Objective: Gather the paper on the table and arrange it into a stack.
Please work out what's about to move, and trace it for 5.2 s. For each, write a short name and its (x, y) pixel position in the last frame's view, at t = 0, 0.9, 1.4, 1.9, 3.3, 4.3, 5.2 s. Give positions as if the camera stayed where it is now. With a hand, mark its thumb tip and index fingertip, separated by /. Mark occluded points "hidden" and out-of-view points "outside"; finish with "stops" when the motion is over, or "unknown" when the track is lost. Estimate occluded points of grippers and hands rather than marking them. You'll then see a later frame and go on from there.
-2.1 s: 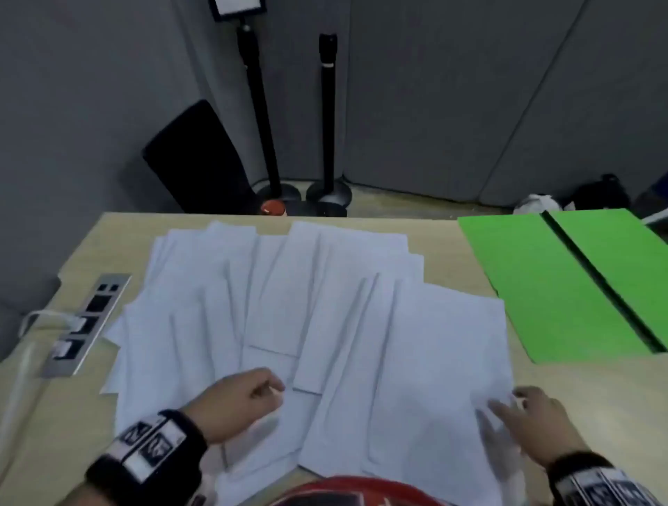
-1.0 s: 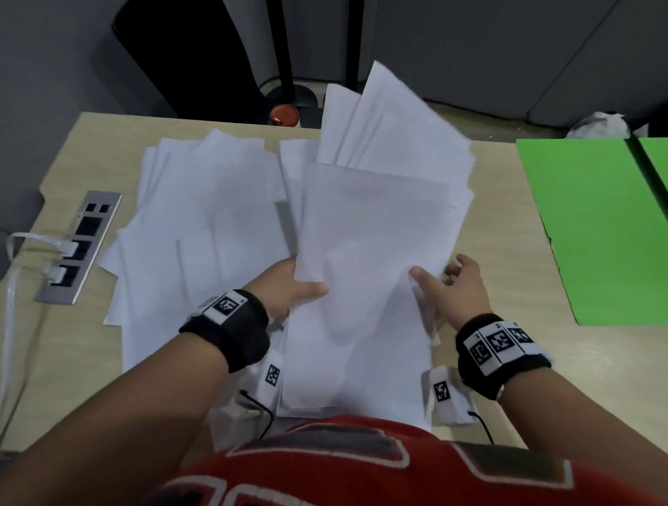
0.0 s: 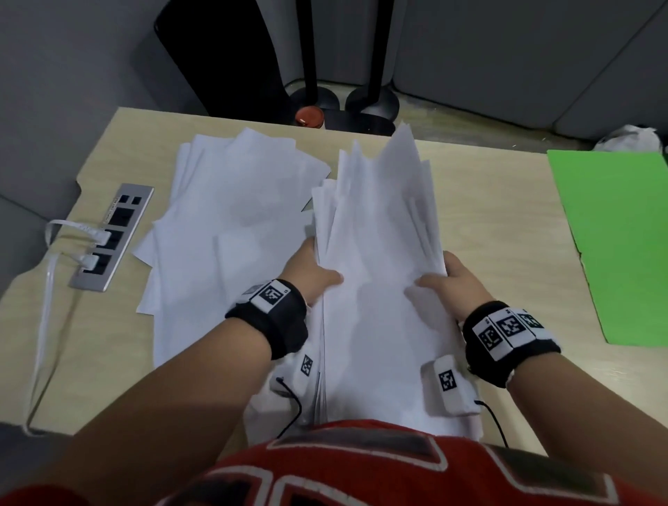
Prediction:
stack of white paper sheets: (376, 287) (337, 293) (344, 281) (342, 275) (375, 265) (392, 267) (379, 224)
left hand: (344, 274)/(326, 246) (246, 258)/(216, 236) (316, 249)/(286, 249) (243, 225)/(213, 223) (294, 277)/(289, 281) (294, 304)/(297, 310) (326, 263)/(321, 243)
right hand: (417, 280)/(417, 263) (413, 282)/(416, 270) (427, 273)/(428, 272) (432, 267)/(432, 265) (418, 260)/(433, 256) (443, 264)/(459, 260) (414, 265)/(419, 240)

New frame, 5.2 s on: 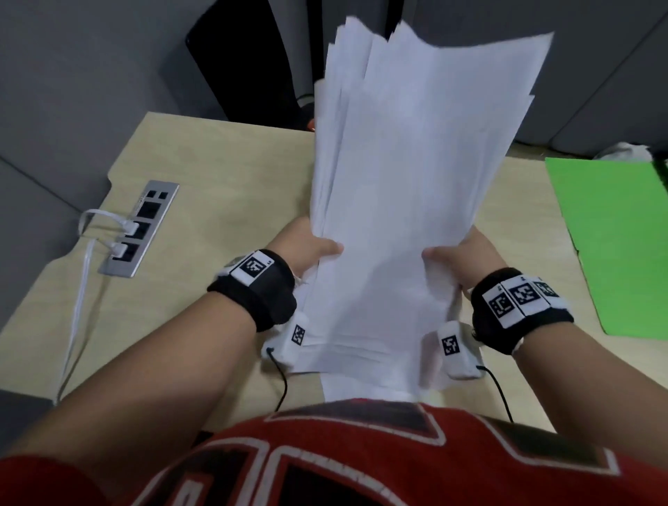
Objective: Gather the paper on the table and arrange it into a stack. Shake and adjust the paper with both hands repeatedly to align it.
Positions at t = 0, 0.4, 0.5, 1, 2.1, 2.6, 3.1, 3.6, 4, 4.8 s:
stack of white paper sheets: (397, 209) (434, 57) (432, 53) (422, 130) (391, 184) (396, 193) (393, 206) (414, 202) (394, 190) (378, 186)
left hand: (345, 249)/(340, 232) (331, 128)/(320, 92) (336, 135)/(320, 96) (346, 153)/(300, 89) (330, 203)/(305, 159) (323, 76)/(329, 84) (266, 118)/(277, 123) (363, 229)/(289, 119) (344, 198)/(329, 159) (337, 224)/(323, 197)
right hand: (425, 253)/(429, 231) (484, 143)/(510, 108) (475, 146)/(506, 107) (487, 159)/(537, 106) (451, 182)/(465, 155) (498, 101)/(533, 40) (531, 73)/(513, 80) (538, 129)/(549, 106) (448, 174)/(442, 154) (426, 203)/(431, 170)

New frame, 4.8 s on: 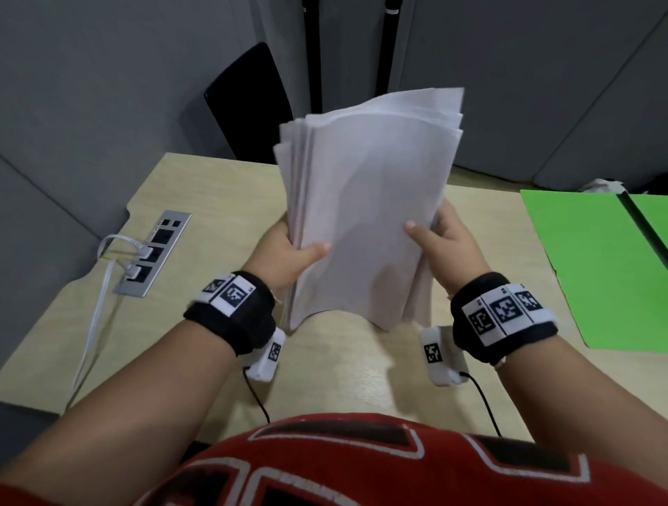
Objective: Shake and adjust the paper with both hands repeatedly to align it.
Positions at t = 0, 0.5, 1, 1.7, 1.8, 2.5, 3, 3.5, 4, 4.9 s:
stack of white paper sheets: (367, 209) (349, 157) (370, 184) (354, 221) (351, 216) (354, 207) (363, 208) (358, 223) (356, 225) (347, 235)
left hand: (333, 239)/(321, 219) (295, 182)/(296, 160) (308, 212)/(310, 190) (294, 183)/(299, 170) (273, 189)/(276, 178) (254, 204)/(260, 198) (259, 206)/(263, 191) (272, 232)/(266, 218) (274, 215)/(257, 195) (274, 231)/(269, 224)
right hand: (408, 222)/(412, 195) (414, 210)/(455, 173) (407, 218)/(419, 193) (405, 198)/(418, 164) (423, 200)/(482, 147) (447, 200)/(459, 191) (443, 210)/(445, 211) (434, 251)/(435, 245) (435, 222)/(458, 199) (428, 228)/(441, 213)

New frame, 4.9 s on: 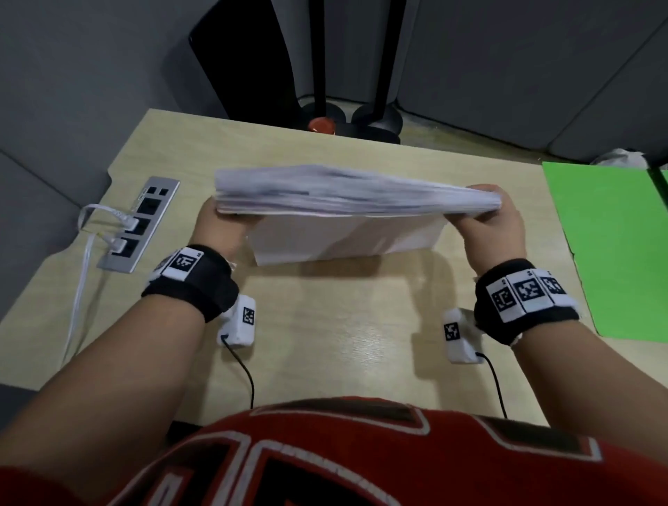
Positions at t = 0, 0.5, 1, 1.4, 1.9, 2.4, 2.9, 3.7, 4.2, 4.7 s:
stack of white paper sheets: (353, 214) (360, 197) (355, 196) (359, 186) (395, 158) (393, 153) (378, 162) (370, 176) (376, 203) (369, 177)
left hand: (270, 206)/(265, 198) (261, 196)/(253, 183) (265, 199)/(249, 176) (258, 169)/(269, 148) (296, 145)/(280, 133) (323, 141)/(321, 134) (320, 161)/(316, 146) (287, 173)/(306, 178) (270, 185)/(268, 179) (264, 146)/(257, 133)
right hand: (445, 208)/(461, 192) (461, 194)/(480, 172) (456, 194)/(465, 184) (447, 181)/(519, 134) (456, 140)/(455, 146) (456, 148)/(460, 131) (440, 163)/(451, 134) (447, 160)/(515, 113) (453, 176)/(453, 175) (464, 185)/(470, 178)

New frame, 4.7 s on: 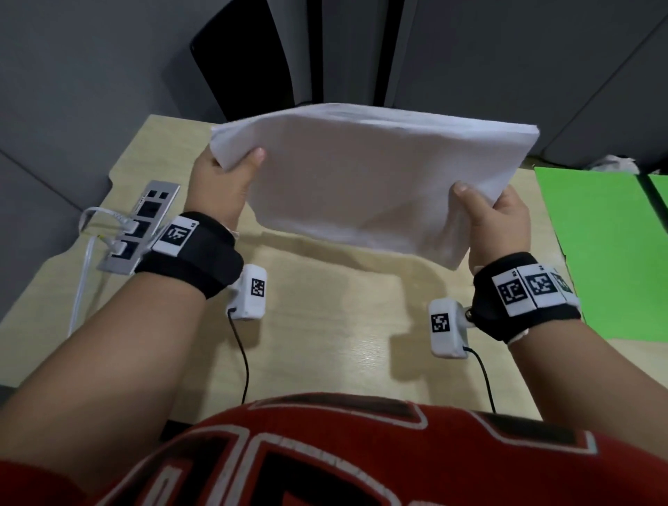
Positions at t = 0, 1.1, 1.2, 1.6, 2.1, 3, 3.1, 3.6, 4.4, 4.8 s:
stack of white paper sheets: (365, 179) (361, 190) (354, 205) (351, 198) (353, 207) (352, 207) (352, 208) (360, 185) (367, 182) (373, 169)
left hand: (264, 149)/(257, 137) (269, 178)/(266, 160) (264, 194)/(261, 173) (264, 200)/(252, 183) (274, 204)/(267, 190) (273, 201)/(238, 164) (272, 186)/(209, 124) (306, 150)/(324, 134) (312, 215)/(310, 211) (310, 214)/(303, 220)
right hand: (457, 188)/(463, 181) (456, 182)/(463, 163) (436, 210)/(443, 194) (427, 211)/(435, 205) (425, 205)/(429, 197) (436, 202)/(435, 198) (439, 185)/(435, 187) (434, 160)/(434, 149) (405, 213)/(398, 207) (407, 209)/(406, 215)

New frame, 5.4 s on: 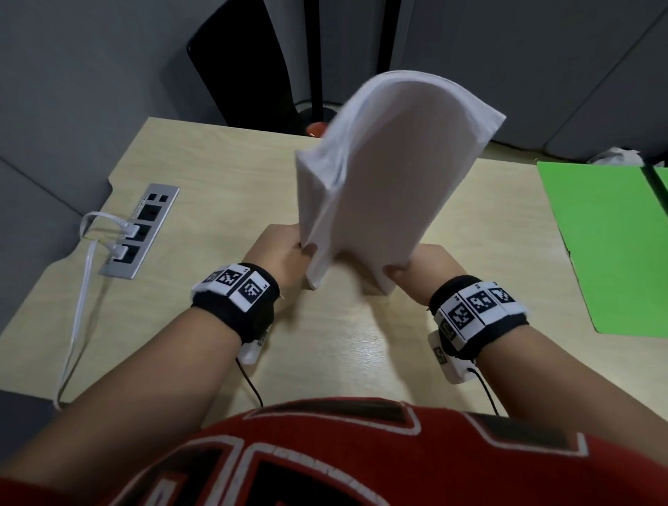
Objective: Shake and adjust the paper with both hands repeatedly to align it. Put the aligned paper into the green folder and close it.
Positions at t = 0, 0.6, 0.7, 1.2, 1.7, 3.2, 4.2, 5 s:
stack of white paper sheets: (381, 183) (395, 189) (395, 189) (381, 175) (383, 181) (403, 199) (427, 223) (358, 222)
green folder with black spine: (620, 247) (620, 247) (620, 247) (620, 247) (620, 247) (620, 247) (613, 259) (460, 245)
left hand: (312, 245)/(310, 255) (312, 242)/(307, 247) (311, 241)/(305, 243) (319, 194)/(303, 228) (317, 119)/(337, 105) (362, 227)/(362, 217) (398, 243)/(396, 232) (326, 245)/(329, 230)
right hand: (389, 263)/(400, 270) (383, 273)/(395, 288) (384, 258)/(395, 261) (413, 211)/(415, 220) (437, 157)/(433, 150) (489, 204)/(478, 233) (528, 269)/(559, 264) (443, 250)/(424, 268)

